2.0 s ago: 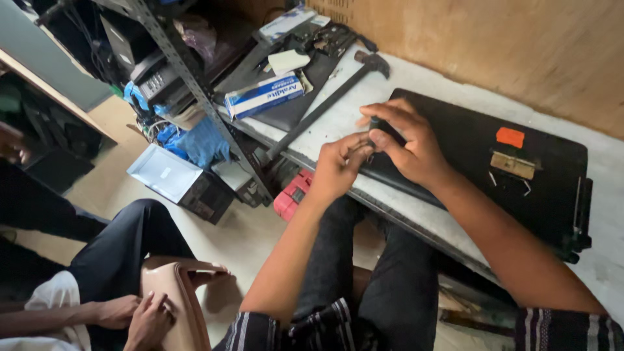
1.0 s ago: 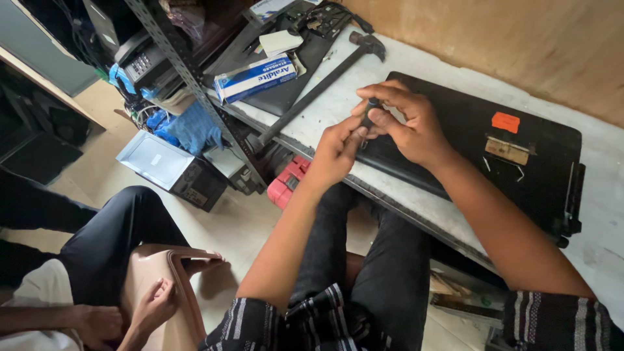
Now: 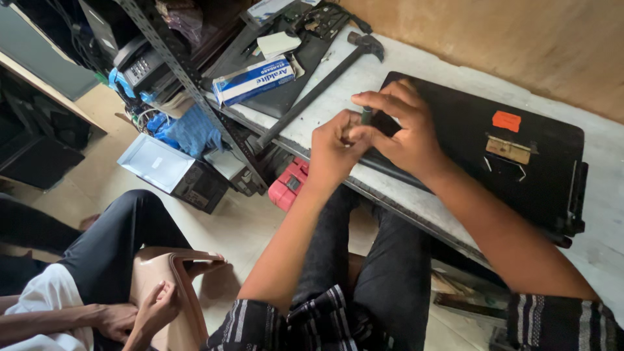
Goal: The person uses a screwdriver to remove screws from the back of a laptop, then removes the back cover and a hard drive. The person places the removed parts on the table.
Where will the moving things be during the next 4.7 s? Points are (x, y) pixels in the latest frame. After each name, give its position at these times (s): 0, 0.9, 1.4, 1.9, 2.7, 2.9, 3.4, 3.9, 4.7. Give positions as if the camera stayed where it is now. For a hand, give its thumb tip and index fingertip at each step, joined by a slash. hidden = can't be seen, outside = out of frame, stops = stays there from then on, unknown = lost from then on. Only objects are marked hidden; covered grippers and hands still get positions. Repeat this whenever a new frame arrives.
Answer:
small dark green screwdriver with blue ring: (365, 122) (368, 119) (425, 82) outside (602, 207) (601, 210) (601, 208) (589, 197) (582, 194)
left hand: (368, 136)/(360, 126) (357, 163)/(359, 139) (329, 129)/(329, 121) (309, 136)/(325, 118) (460, 171)/(467, 153) (459, 171)/(462, 158) (461, 170)/(458, 163) (468, 183)/(470, 178) (561, 204)/(569, 201)
right hand: (354, 130)/(358, 96) (372, 108)/(369, 82) (440, 74)/(452, 41) outside (623, 193)/outside (601, 191)/outside outside (599, 170)/(615, 162) (602, 183)/(614, 163)

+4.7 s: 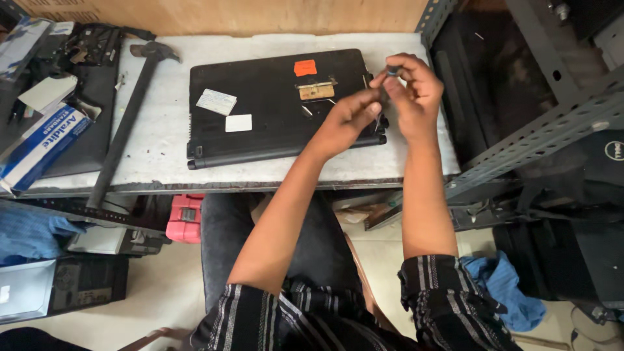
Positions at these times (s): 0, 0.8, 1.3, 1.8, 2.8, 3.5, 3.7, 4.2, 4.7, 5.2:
small dark green screwdriver with blue ring: (385, 96) (398, 100) (399, 101) (411, 98) (401, 101) (398, 99) (396, 100) (395, 103) (426, 97) (430, 93)
left hand: (380, 109)/(384, 105) (390, 117)/(397, 108) (395, 118)/(392, 110) (376, 119)/(381, 100) (375, 124)/(387, 107) (387, 119)/(390, 107) (388, 119)/(388, 114) (374, 118)/(388, 109) (377, 130)/(388, 110) (382, 117)/(385, 103)
right hand: (386, 82)/(387, 64) (399, 96)/(413, 69) (403, 100)/(414, 69) (414, 90)/(436, 61) (406, 92)/(423, 65) (393, 95)/(413, 64) (396, 100)/(409, 68) (408, 96)/(416, 68) (444, 94)/(470, 66) (447, 85)/(469, 66)

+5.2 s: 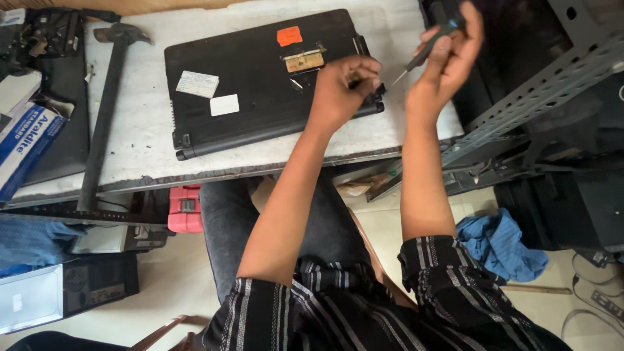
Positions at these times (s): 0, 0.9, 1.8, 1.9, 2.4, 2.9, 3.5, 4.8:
small dark green screwdriver with blue ring: (426, 51) (389, 63) (398, 56) (399, 58) (395, 57) (396, 57) (388, 59) (397, 61)
left hand: (375, 83)/(378, 67) (383, 74)/(388, 62) (393, 76)/(390, 66) (390, 75)/(390, 61) (392, 76)/(395, 62) (391, 79)/(387, 67) (384, 75)/(390, 60) (381, 74)/(390, 70)
right hand: (444, 40)/(466, 15) (391, 49)/(406, 20) (400, 45)/(411, 24) (401, 42)/(412, 22) (408, 45)/(410, 20) (392, 47)/(408, 22) (398, 48)/(399, 20) (398, 45)/(417, 17)

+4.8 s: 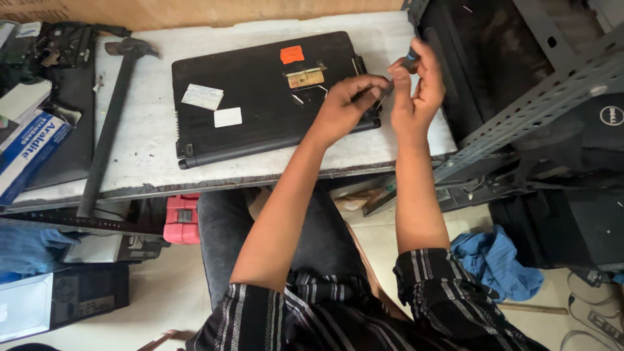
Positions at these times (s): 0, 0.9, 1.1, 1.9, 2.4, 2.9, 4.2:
small dark green screwdriver with blue ring: (394, 81) (391, 77) (391, 79) (395, 77) (393, 78) (395, 80) (412, 74)
left hand: (378, 93)/(387, 89) (387, 100)/(384, 84) (387, 97)/(386, 85) (360, 94)/(370, 76) (361, 94)/(371, 78) (361, 96)/(371, 80) (367, 107)/(377, 87)
right hand: (395, 66)/(413, 41) (389, 73)/(408, 40) (397, 72)/(407, 41) (395, 71)/(412, 41) (391, 73)/(409, 44) (396, 71)/(414, 43) (408, 69)/(453, 41)

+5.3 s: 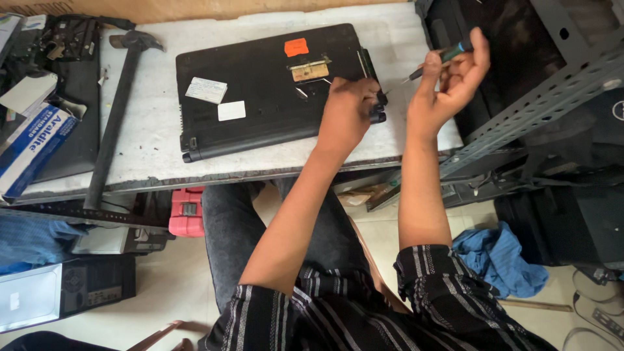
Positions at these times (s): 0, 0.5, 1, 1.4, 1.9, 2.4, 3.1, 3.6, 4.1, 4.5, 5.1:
small dark green screwdriver with blue ring: (429, 66) (406, 75) (397, 81) (405, 73) (408, 80) (384, 73) (380, 78) (391, 74) (386, 88) (380, 88) (389, 83)
left hand: (366, 103)/(376, 93) (308, 110)/(322, 89) (135, 144)/(142, 141) (142, 144)/(141, 130) (117, 137)/(121, 144) (375, 83)/(387, 71) (390, 96)/(379, 84) (352, 60)/(368, 68) (350, 59)/(369, 70) (351, 62)/(368, 71) (366, 71)/(374, 79)
right hand: (431, 57)/(476, 34) (400, 68)/(433, 37) (399, 81)/(415, 48) (413, 68)/(422, 46) (441, 57)/(436, 51) (399, 46)/(392, 41) (374, 72)/(379, 45) (393, 57)/(398, 28) (372, 78)/(392, 48) (418, 63)/(393, 51) (389, 63)/(398, 45)

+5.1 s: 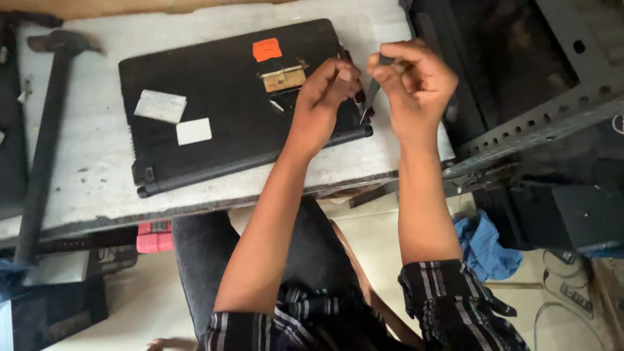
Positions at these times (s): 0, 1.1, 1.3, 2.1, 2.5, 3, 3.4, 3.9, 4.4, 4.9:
small dark green screwdriver with blue ring: (374, 88) (441, 132) (418, 136) (364, 106) (354, 110) (353, 102) (365, 69) (362, 77) (349, 90) (350, 90)
left hand: (347, 72)/(356, 80) (292, 93)/(296, 83) (277, 89)/(295, 86) (291, 70)/(309, 67) (296, 57)/(316, 55) (305, 52)/(327, 51) (365, 75)/(362, 67) (363, 88)/(361, 66) (343, 81)/(358, 82) (349, 81)/(364, 71)
right hand: (373, 66)/(383, 45) (463, 128)/(501, 109) (437, 130)/(469, 112) (365, 88)/(380, 66) (333, 101)/(357, 79) (353, 89)/(358, 78) (368, 54)/(384, 44) (390, 67)/(379, 63) (371, 75)/(359, 63) (364, 73)/(359, 58)

